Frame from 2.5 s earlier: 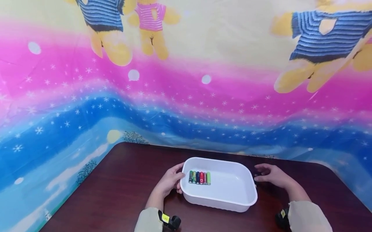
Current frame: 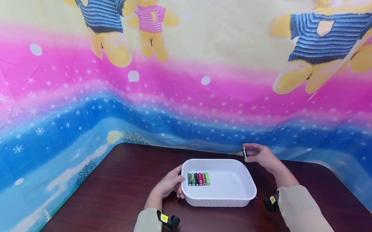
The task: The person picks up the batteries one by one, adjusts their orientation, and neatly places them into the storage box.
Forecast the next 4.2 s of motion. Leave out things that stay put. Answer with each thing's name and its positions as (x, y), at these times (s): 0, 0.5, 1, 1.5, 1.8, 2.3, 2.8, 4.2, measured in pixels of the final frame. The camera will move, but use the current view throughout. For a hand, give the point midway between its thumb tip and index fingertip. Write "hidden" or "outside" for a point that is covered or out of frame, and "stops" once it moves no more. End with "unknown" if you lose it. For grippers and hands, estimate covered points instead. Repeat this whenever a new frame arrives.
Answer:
black and gold battery: (245, 152) (232, 149) (224, 155) (219, 161) (217, 163) (216, 169) (214, 176) (210, 180)
right hand: (246, 152) (234, 149) (226, 156) (222, 163) (220, 165) (217, 170) (215, 177) (211, 179)

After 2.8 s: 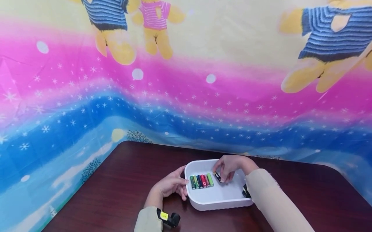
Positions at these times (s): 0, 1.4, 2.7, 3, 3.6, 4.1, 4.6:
blue and yellow battery: hidden hidden hidden hidden hidden (259, 182) (261, 167)
right hand: (219, 177) (215, 179) (263, 189) (263, 193) (261, 196) (259, 186) (262, 167)

